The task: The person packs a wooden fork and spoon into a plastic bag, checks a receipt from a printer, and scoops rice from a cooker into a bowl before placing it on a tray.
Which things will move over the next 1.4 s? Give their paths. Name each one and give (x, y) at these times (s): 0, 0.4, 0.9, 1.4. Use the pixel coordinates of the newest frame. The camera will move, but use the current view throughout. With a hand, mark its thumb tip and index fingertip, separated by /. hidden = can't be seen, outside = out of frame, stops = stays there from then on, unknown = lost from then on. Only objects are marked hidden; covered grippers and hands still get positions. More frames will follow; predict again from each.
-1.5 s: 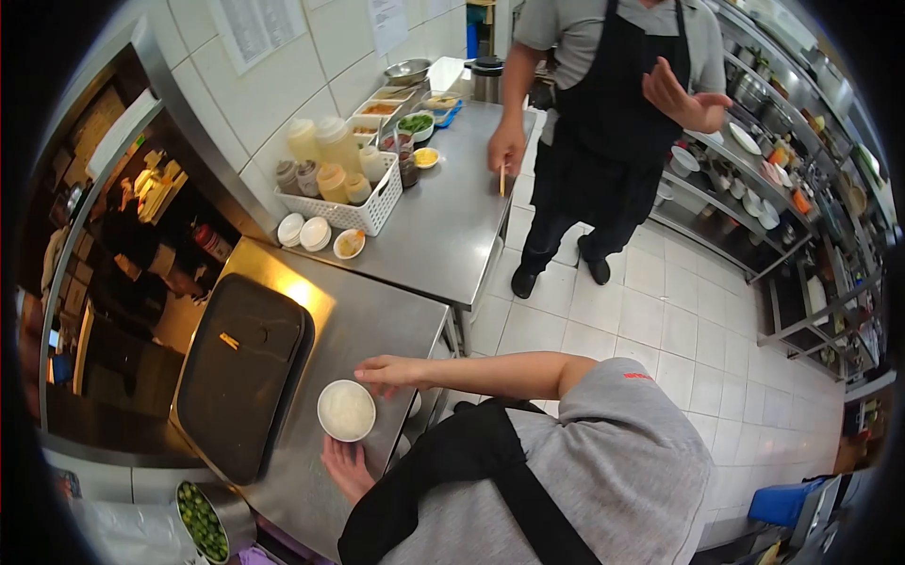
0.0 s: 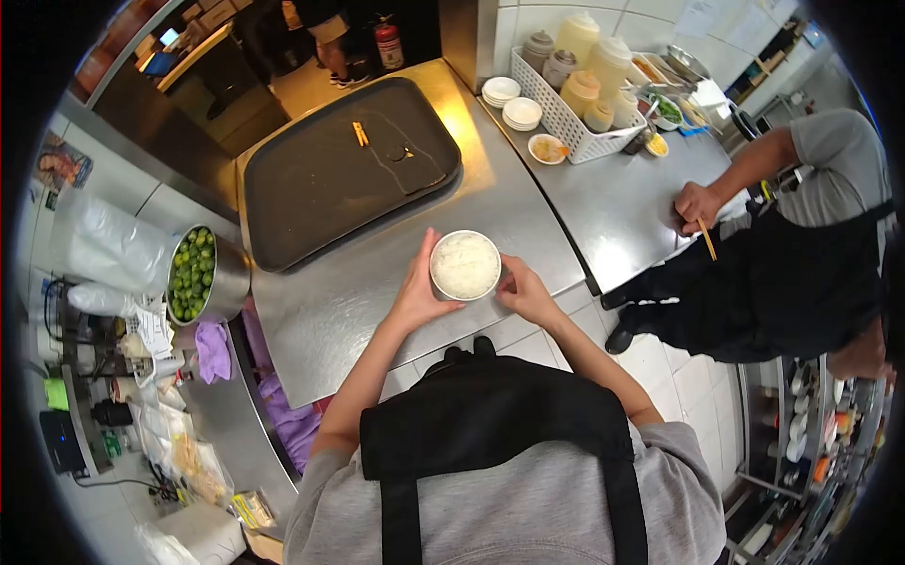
white bowl of rice: (465, 266) (387, 220) (305, 201) (309, 199)
left hand: (461, 303)/(428, 228) (409, 251)/(335, 202) (329, 224)/(271, 193) (328, 227)/(274, 192)
right hand: (502, 294)/(492, 254) (431, 237)/(421, 190) (293, 35)/(275, 8) unknown

